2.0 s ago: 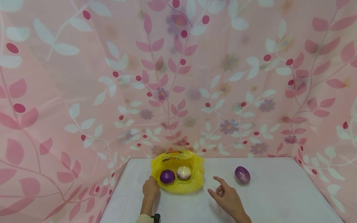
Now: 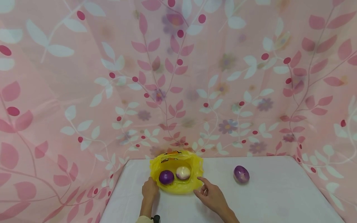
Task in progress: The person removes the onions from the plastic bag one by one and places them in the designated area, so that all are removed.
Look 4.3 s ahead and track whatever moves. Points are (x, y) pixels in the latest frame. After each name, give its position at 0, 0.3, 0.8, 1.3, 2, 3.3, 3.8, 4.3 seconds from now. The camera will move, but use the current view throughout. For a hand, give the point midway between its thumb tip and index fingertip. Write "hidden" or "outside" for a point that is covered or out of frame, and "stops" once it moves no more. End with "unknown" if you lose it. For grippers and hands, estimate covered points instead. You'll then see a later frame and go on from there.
right hand: (194, 186) (193, 186) (191, 185) (188, 183) (185, 180) (183, 175) stops

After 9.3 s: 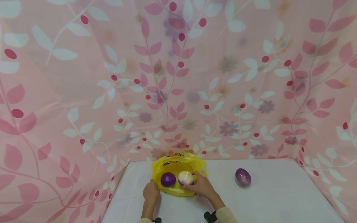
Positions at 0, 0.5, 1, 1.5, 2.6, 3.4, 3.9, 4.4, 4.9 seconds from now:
white and purple onion: (186, 178) (187, 179) (189, 178) (192, 178) (202, 179) (208, 179) (214, 180) (220, 180) (227, 179)
right hand: (186, 182) (188, 181) (190, 182) (193, 182) (203, 182) (209, 183) (215, 183) (221, 183) (229, 182)

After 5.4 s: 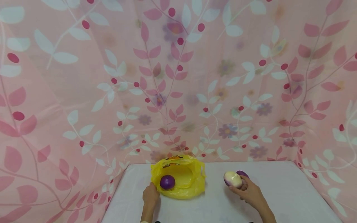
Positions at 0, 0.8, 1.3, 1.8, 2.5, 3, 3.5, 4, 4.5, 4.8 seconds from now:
white and purple onion: (233, 180) (242, 179) (247, 179) (253, 178) (256, 177) (258, 178) (258, 179) stops
right hand: (234, 183) (244, 183) (250, 182) (257, 182) (260, 182) (261, 183) (261, 184) (260, 185) stops

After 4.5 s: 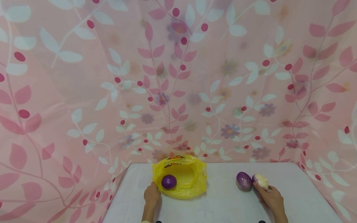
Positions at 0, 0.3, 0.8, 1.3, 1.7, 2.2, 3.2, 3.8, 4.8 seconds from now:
right hand: (263, 188) (263, 188) (264, 188) (265, 185) (266, 184) (262, 183) (246, 181) (238, 182) (222, 183)

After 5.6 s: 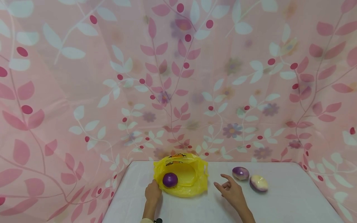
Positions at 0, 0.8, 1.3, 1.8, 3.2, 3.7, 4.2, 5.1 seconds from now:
right hand: (217, 180) (209, 181) (204, 181) (199, 182) (187, 182) (181, 181) (178, 179) (174, 179)

